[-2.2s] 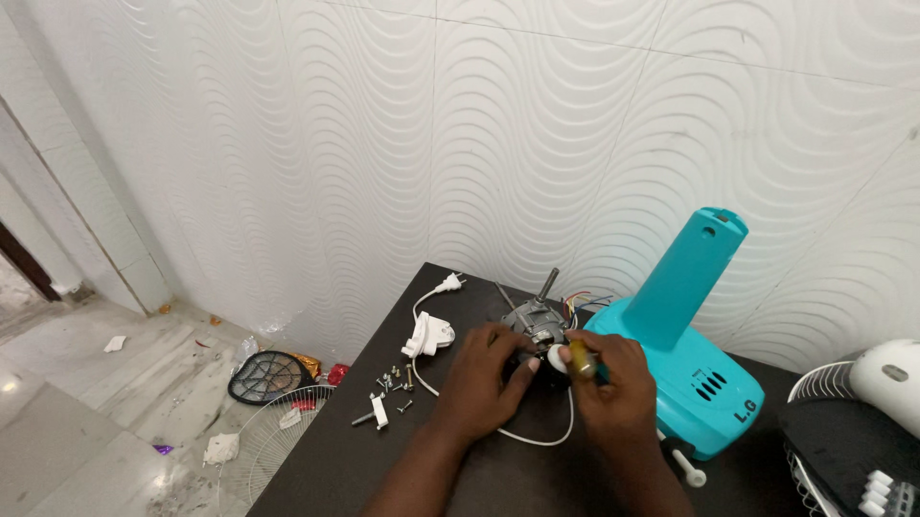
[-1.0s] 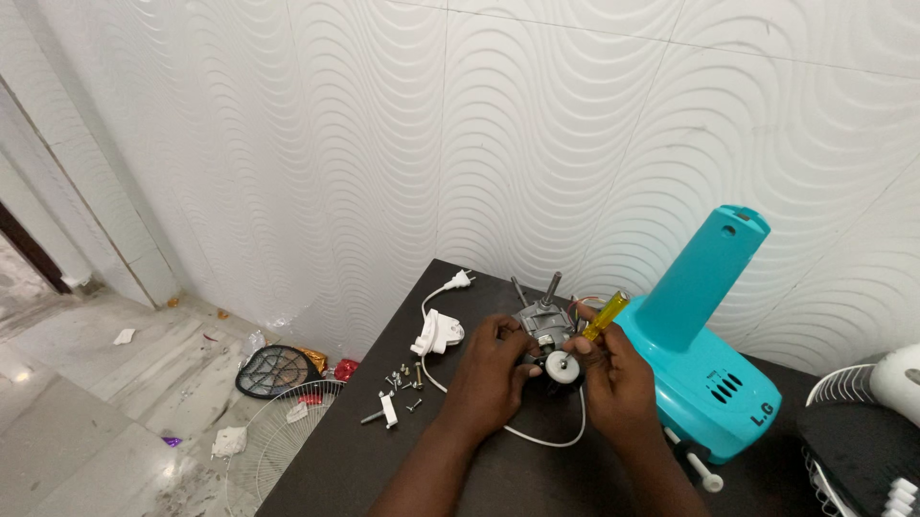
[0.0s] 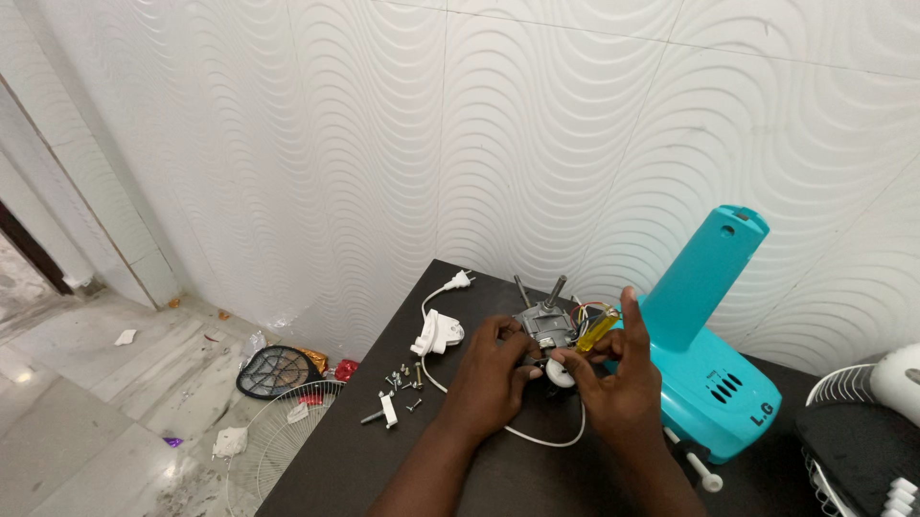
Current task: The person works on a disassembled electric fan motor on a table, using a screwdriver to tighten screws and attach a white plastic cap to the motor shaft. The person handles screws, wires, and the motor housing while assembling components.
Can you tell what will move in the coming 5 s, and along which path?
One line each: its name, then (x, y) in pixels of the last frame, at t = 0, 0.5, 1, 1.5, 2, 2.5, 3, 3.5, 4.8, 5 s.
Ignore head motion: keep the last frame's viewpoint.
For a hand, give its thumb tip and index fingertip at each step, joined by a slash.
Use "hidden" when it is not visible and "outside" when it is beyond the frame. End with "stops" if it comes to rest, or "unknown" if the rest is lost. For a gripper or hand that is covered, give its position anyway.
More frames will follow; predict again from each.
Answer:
yellow-handled screwdriver: (594, 333) (598, 330) (600, 332) (597, 328) (601, 343) (616, 333) (607, 332) (596, 340) (604, 342) (599, 333)
right hand: (559, 355)/(633, 290) (589, 340)/(621, 292) (588, 341)/(623, 290) (588, 343)/(621, 293) (568, 354)/(591, 343) (591, 340)/(596, 310) (586, 341)/(595, 306) (569, 351)/(579, 338) (571, 353)/(585, 338) (576, 345)/(584, 334)

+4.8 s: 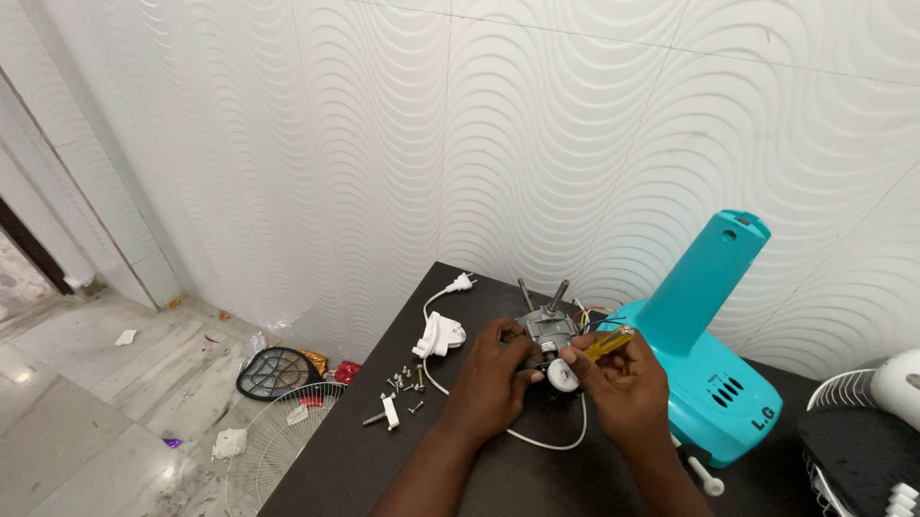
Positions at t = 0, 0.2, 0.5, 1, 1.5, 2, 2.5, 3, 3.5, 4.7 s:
right hand: (573, 356)/(586, 341) (577, 348)/(585, 337) (594, 342)/(573, 329) (569, 352)/(585, 336) (564, 358)/(634, 298) (577, 354)/(614, 304) (588, 350)/(619, 298) (592, 347)/(623, 295) (580, 351)/(611, 300) (579, 367)/(606, 307)

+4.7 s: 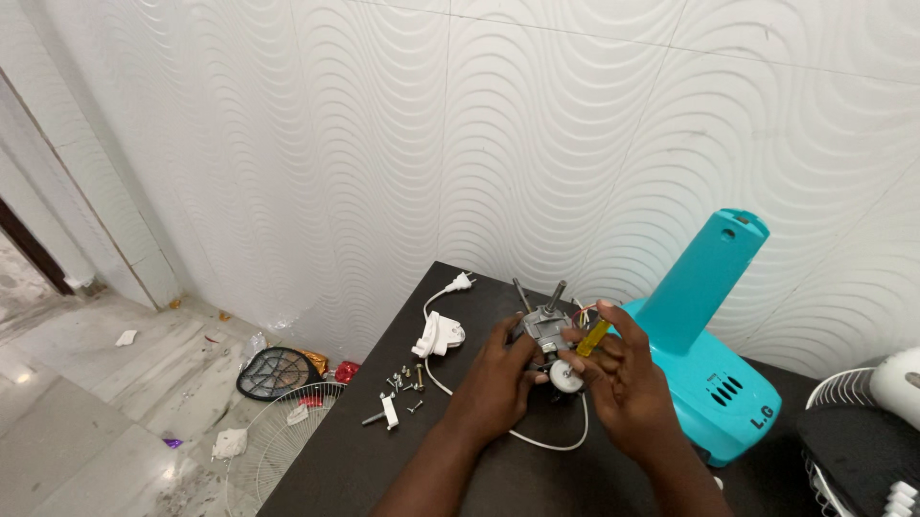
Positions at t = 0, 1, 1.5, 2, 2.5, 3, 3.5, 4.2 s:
right hand: (580, 366)/(606, 306) (582, 358)/(618, 302) (584, 356)/(631, 303) (583, 362)/(616, 301) (579, 356)/(616, 315) stops

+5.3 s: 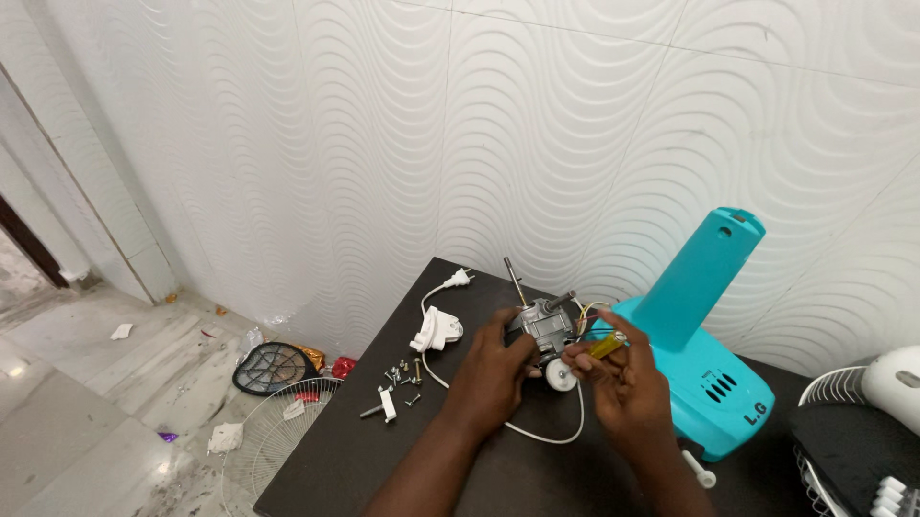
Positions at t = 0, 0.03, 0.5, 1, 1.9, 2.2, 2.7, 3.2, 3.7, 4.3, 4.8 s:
yellow-handled screwdriver: (602, 346) (601, 346) (603, 349) (608, 356) (619, 358) (629, 361) (637, 360) (637, 359) (631, 358) (651, 360) (644, 346)
left hand: (529, 367)/(535, 346) (530, 368)/(535, 346) (531, 365)/(533, 348) (529, 368)/(532, 347) (528, 367)/(529, 344) (535, 369)/(528, 351) (543, 368)/(532, 343) (552, 385)/(533, 340) (554, 392)/(538, 337) stops
right hand: (585, 359)/(602, 321) (586, 359)/(596, 327) (587, 364)/(580, 350) (581, 360)/(586, 358) (587, 353)/(593, 357) (597, 351)/(602, 354) (611, 345)/(608, 350) (616, 343)/(609, 341) (609, 343)/(597, 341) (630, 344)/(615, 346) (620, 348)/(602, 347)

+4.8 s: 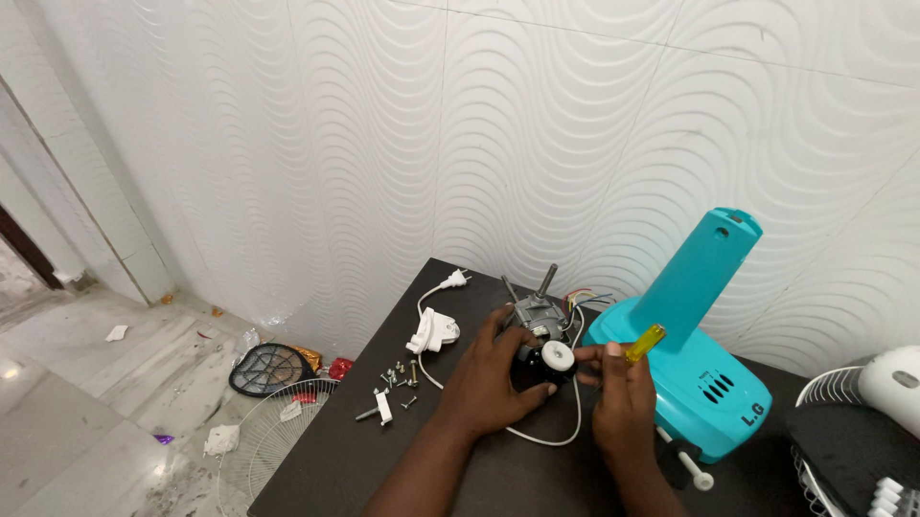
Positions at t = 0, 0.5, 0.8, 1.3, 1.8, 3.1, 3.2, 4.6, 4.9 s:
yellow-handled screwdriver: (641, 346) (640, 346) (632, 346) (624, 346) (623, 349) (652, 386) (628, 373) (581, 355) (584, 356)
white plastic knob pin: (696, 472) (696, 472) (696, 472) (696, 472) (696, 472) hidden hidden (550, 391) (553, 396)
left hand: (551, 393)/(530, 341) (545, 390)/(525, 339) (534, 383)/(526, 332) (535, 385)/(518, 326) (541, 381)/(515, 326) (545, 377)/(520, 321) (545, 377)/(519, 322) (535, 349)/(521, 313) (540, 365)/(532, 323)
right hand: (617, 348)/(599, 347) (617, 346)/(599, 347) (608, 347)/(592, 346) (601, 348)/(583, 351) (597, 351)/(579, 352) (644, 446)/(675, 422) (625, 427)/(649, 407) (536, 396)/(554, 376) (538, 391)/(559, 369)

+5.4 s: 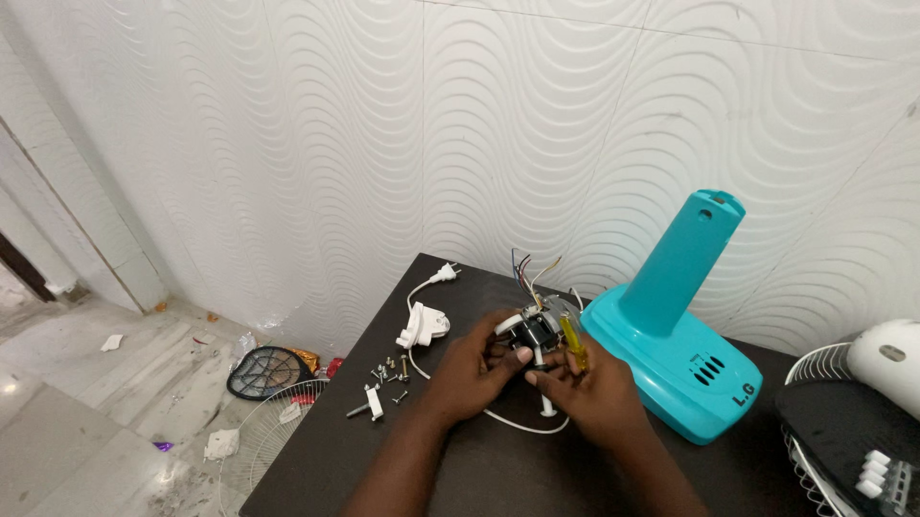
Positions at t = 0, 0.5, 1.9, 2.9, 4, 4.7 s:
fan motor assembly: (536, 325) (539, 327) (536, 329) (534, 333) (541, 322) (555, 327)
yellow-handled screwdriver: (572, 339) (582, 340) (580, 346) (577, 347) (585, 347) (602, 343)
white plastic knob pin: (543, 385) (549, 363) (556, 370) (541, 347) (529, 324) (538, 334)
left hand: (529, 354)/(520, 316) (521, 342)/(519, 316) (532, 365)/(514, 329) (514, 338)/(501, 325) (501, 328)/(508, 333) (511, 337)/(514, 333)
right hand: (534, 381)/(550, 336) (537, 370)/(555, 342) (544, 375)/(556, 352) (526, 375)/(560, 355) (523, 366)/(584, 314) (530, 373)/(591, 313)

